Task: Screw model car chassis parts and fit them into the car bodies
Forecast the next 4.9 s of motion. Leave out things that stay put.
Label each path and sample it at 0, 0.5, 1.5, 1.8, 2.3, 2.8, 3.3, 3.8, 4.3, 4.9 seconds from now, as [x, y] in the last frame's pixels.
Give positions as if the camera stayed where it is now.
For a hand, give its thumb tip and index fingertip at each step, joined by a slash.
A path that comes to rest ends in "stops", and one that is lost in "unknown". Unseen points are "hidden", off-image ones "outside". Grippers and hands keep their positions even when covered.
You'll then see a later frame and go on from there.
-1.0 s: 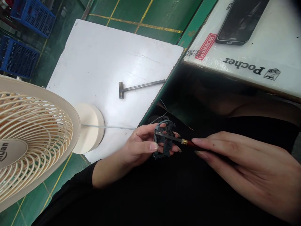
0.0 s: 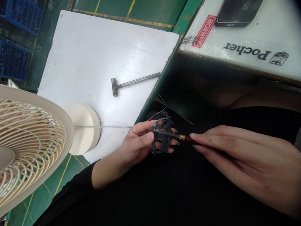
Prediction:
dark blue-grey model car body: [161, 136] [160, 133] [157, 129] [157, 129] [157, 129] [157, 129] [156, 128] [165, 137] [171, 143] [171, 145]
flat file with red wooden handle: [189, 139] [186, 140] [180, 139] [180, 138] [180, 138] [180, 138] outside outside stops
left hand: [156, 135]/[163, 124] [154, 134]/[159, 122] [152, 132]/[158, 118] [152, 132]/[157, 119] [152, 132]/[157, 120] [153, 131]/[157, 119] [156, 121]/[155, 116] [176, 139]/[167, 123] [172, 138]/[173, 130] [175, 139]/[177, 129]
right hand: [201, 146]/[188, 138] [198, 149]/[185, 139] [187, 146]/[173, 132] [187, 147]/[174, 132] [186, 146]/[173, 133] [184, 144]/[171, 134] outside [203, 118]/[199, 112] [171, 136]/[176, 140] [171, 139]/[182, 144]

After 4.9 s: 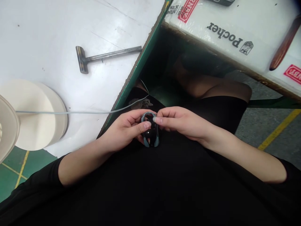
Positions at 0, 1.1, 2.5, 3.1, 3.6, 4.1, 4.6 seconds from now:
left hand: [154, 124]/[157, 114] [153, 122]/[155, 111] [146, 115]/[153, 108] [147, 118]/[153, 109] stops
right hand: [150, 123]/[161, 129] [154, 117]/[163, 128] [151, 121]/[161, 127] [152, 123]/[157, 127] [155, 122]/[162, 128] [156, 121]/[161, 126] [153, 127]/[162, 128]

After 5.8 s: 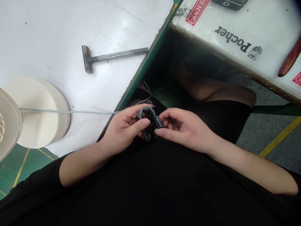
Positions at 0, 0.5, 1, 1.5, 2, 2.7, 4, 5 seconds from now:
dark blue-grey model car body: [149, 124] [150, 124] [150, 124] [150, 125] [152, 126] [153, 131] hidden hidden
left hand: [152, 122]/[153, 107] [153, 123]/[154, 107] [153, 122]/[155, 108] [150, 119]/[157, 110] [148, 133]/[152, 131] [153, 136]/[158, 124] unknown
right hand: [152, 134]/[161, 128] [154, 130]/[163, 129] [154, 132]/[164, 130] [157, 127]/[159, 126] [158, 135]/[162, 122] [160, 134]/[165, 137] unknown

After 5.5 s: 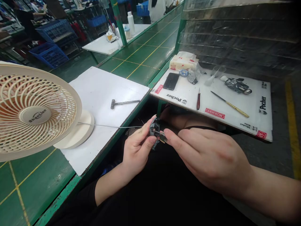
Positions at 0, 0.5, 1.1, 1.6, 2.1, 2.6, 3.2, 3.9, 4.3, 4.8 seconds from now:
dark blue-grey model car body: [155, 134] [150, 125] [147, 103] [152, 95] [153, 104] [148, 116] [147, 125] [153, 117] [168, 112] [185, 98]
small metal screwdriver: [164, 135] [155, 119] [153, 85] [165, 75] [170, 86] [156, 107] [184, 108] [212, 108] [214, 99] [214, 99]
left hand: [155, 137]/[154, 118] [149, 126]/[149, 112] [145, 98]/[145, 92] [152, 91]/[147, 83] [153, 98]/[148, 91] [145, 117]/[144, 103] [144, 114]/[147, 112] [154, 105]/[154, 111] [166, 99]/[167, 106] [152, 99]/[153, 104]
right hand: [175, 140]/[165, 132] [163, 123]/[158, 120] [160, 90]/[152, 85] [167, 81]/[158, 78] [180, 89]/[169, 89] [164, 112]/[155, 105] [181, 115]/[174, 110] [209, 112]/[205, 109] [184, 102]/[183, 102] [191, 92]/[188, 95]

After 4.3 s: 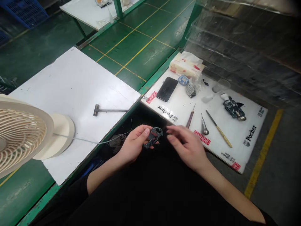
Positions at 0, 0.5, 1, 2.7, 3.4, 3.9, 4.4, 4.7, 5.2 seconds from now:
dark blue-grey model car body: [153, 137] [175, 121] [180, 112] hidden hidden [177, 113] stops
small metal screwdriver: [204, 126] [204, 126] [204, 126] [204, 126] [204, 126] [204, 126] [204, 126] [204, 126] [215, 125]
small dark model car door: hidden hidden hidden hidden outside [98, 158] [148, 128] [155, 127] [161, 128]
left hand: [151, 129]/[153, 131] [135, 126]/[138, 128] [127, 130]/[129, 129] outside outside [101, 161]/[101, 151] [152, 131]/[148, 120] [162, 130]/[157, 121] [168, 136]/[163, 120]
right hand: [171, 133]/[170, 129] [181, 122]/[178, 122] [181, 117]/[178, 115] unknown

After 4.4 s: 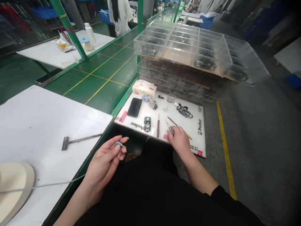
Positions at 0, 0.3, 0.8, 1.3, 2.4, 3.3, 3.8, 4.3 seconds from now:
flat file with red wooden handle: [159, 127] [159, 127] [159, 127] [159, 125] [158, 121] [143, 150] stops
small metal screwdriver: [170, 129] [170, 129] [169, 127] [159, 127] stops
small dark model car door: [119, 144] [125, 142] [128, 141] [127, 142] [122, 145] [123, 150] [124, 152] [124, 153]
left hand: [122, 146]/[119, 138] [130, 142]/[126, 136] [134, 145]/[129, 134] [132, 148]/[128, 136] [120, 146]/[124, 142] [127, 151]/[125, 145] [128, 155]/[127, 148] [129, 159]/[122, 151]
right hand: [167, 130]/[170, 128] [176, 128]/[176, 126] [168, 128]/[168, 126] [158, 129]/[159, 124] [157, 132]/[156, 125] [149, 150]/[142, 149] [150, 149]/[142, 150] [150, 151]/[141, 151]

